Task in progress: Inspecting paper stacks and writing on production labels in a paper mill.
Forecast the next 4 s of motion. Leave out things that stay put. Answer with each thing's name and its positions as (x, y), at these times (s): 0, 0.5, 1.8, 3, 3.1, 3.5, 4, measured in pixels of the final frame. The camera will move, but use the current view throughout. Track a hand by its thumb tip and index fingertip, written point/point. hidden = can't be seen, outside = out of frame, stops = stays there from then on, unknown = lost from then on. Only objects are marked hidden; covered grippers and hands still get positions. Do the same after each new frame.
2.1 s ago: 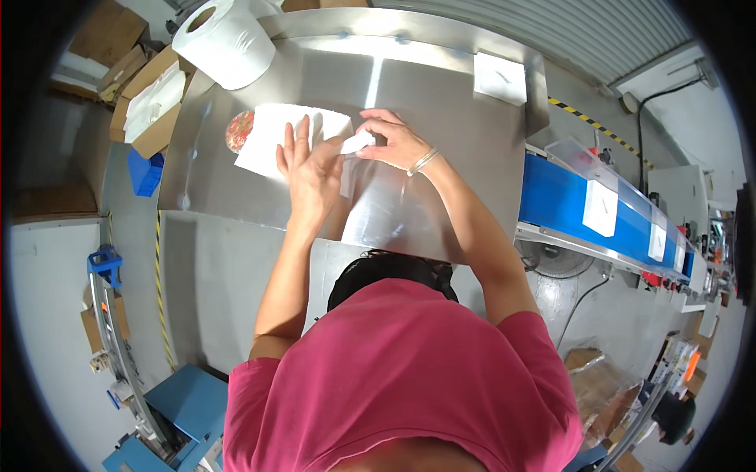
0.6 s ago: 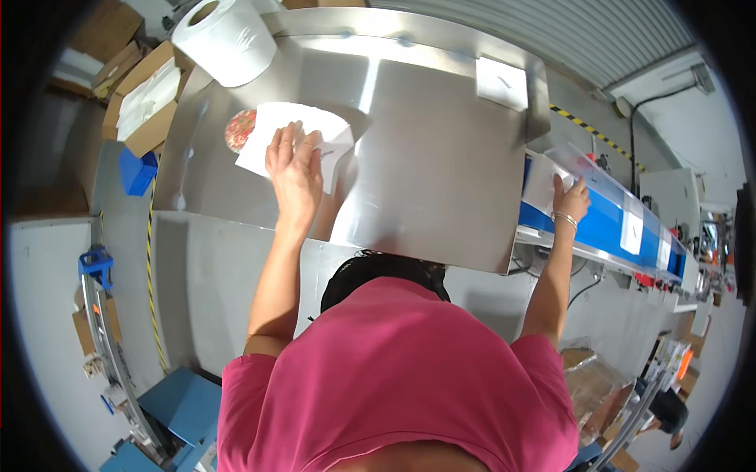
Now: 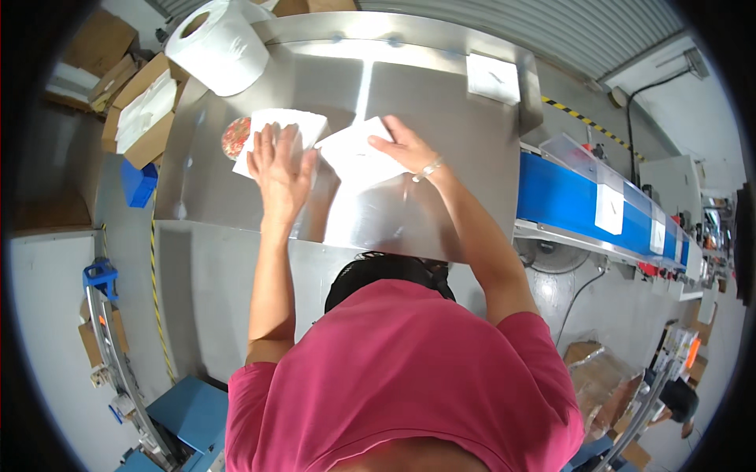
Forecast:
small white napkin bundle: (363, 155) (544, 181) (673, 252) (673, 252) (673, 252) (673, 252) hidden
small white napkin bundle: hidden hidden hidden (309, 142) (307, 141) (302, 153) (367, 148)
left hand: (308, 154)/(294, 130) (300, 157)/(303, 139) (293, 157)/(296, 140) (296, 166)/(266, 133) (296, 164)/(264, 133) (294, 150)/(260, 129) (281, 149)/(249, 121)
right hand: (372, 142)/(375, 129) (536, 164)/(562, 152) (446, 150)/(464, 118) (333, 145)/(335, 127) (334, 146)/(336, 127) (334, 153)/(322, 130) (380, 145)/(377, 129)

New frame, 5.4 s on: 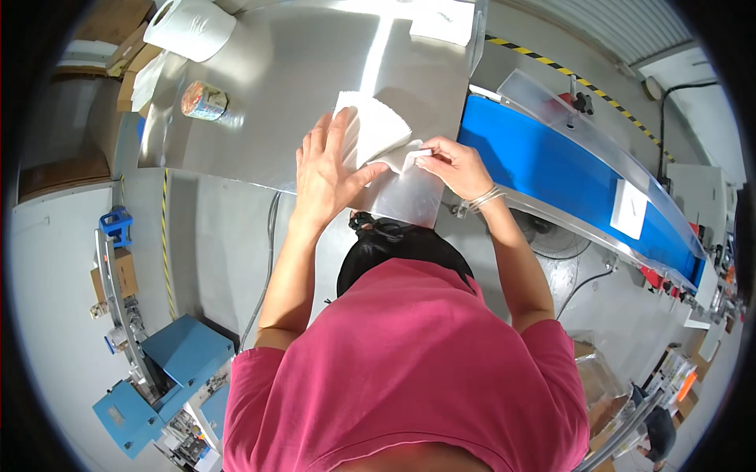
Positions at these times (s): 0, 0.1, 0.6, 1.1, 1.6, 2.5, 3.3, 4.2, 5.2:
large white napkin stack: (370, 127) (368, 126) (366, 127) (364, 127) (361, 122) (357, 115) (354, 112) (346, 110) (335, 111)
small white napkin bundle: (404, 157) (400, 156) (393, 164) (384, 161) (381, 143) (373, 132) (403, 149) (616, 203) (616, 203)
small white napkin bundle: hidden hidden hidden hidden hidden hidden hidden (377, 125) (369, 138)
left hand: (382, 169)/(346, 110) (384, 172)/(347, 110) (373, 176)/(347, 116) (367, 170)/(344, 115) (367, 164)/(367, 130) (366, 164)/(376, 140) (364, 153)/(361, 126) (352, 148)/(361, 127) (344, 134)/(337, 123)
right hand: (421, 159)/(421, 152) (411, 156)/(411, 149) (417, 157)/(412, 156) (404, 148)/(405, 144) (405, 141)/(412, 130) (398, 143)/(397, 112) (439, 143)/(440, 128) (387, 138)/(383, 104) (380, 142)/(380, 121)

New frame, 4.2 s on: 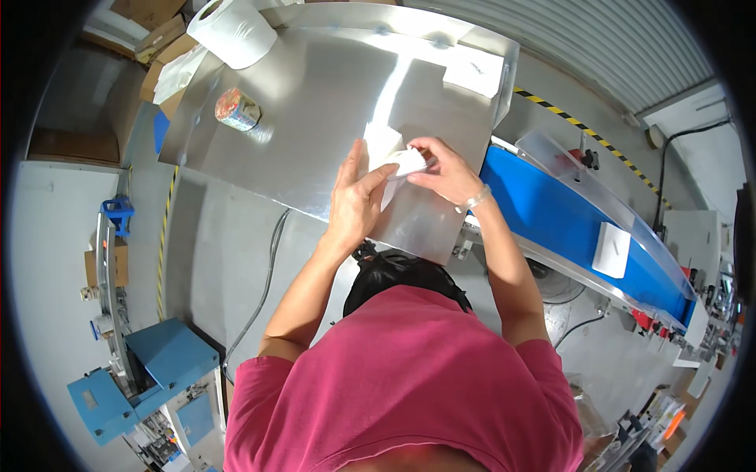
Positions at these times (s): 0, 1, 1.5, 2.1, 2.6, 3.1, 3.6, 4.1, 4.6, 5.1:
large white napkin stack: (380, 146) (372, 146) (364, 127) (377, 133) (382, 191) (383, 179) stops
small white napkin bundle: (405, 164) (395, 176) (363, 171) (356, 185) (375, 223) (383, 210) stops
left hand: (381, 184)/(393, 165) (379, 170)/(371, 157) (337, 137)/(349, 116) (361, 140)/(369, 127) (361, 206)/(369, 186) (361, 200)/(379, 183) (361, 204)/(380, 194) stops
right hand: (413, 178)/(413, 145) (405, 180)/(408, 161) (367, 168)/(380, 152) (369, 196)/(384, 176) (395, 224)/(396, 205) (401, 211)/(413, 193) (400, 213)/(416, 188) (403, 212)/(416, 193) stops

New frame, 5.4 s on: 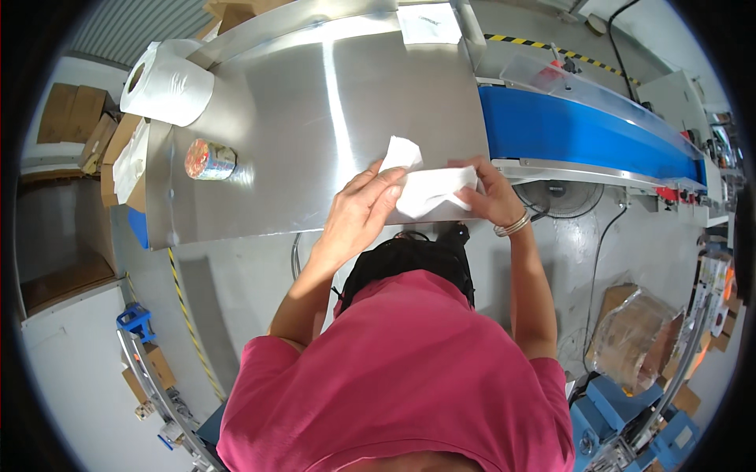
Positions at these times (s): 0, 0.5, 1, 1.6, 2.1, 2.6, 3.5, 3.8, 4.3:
large white napkin stack: (400, 157) (408, 165) (389, 123) (419, 143) (424, 144) (424, 144) (431, 154) (444, 153) (488, 185)
small white napkin bundle: (435, 190) (501, 153) (527, 215) (462, 172) (462, 167) (461, 167) (515, 125) (560, 123) (636, 140)
left hand: (394, 193)/(399, 172) (388, 192)/(392, 165) (381, 147)/(370, 105) (417, 181)/(423, 152) (433, 173)/(425, 164) (430, 176)/(430, 165) (431, 180)/(427, 148) (425, 183)/(423, 139) (473, 174)/(476, 152)
right hand: (454, 192)/(456, 172) (512, 156)/(513, 139) (505, 186)/(489, 168) (453, 161)/(436, 147) (452, 161)/(440, 134) (452, 162)/(447, 136) (521, 112)/(522, 105) (561, 112)/(579, 100) (492, 174)/(483, 157)

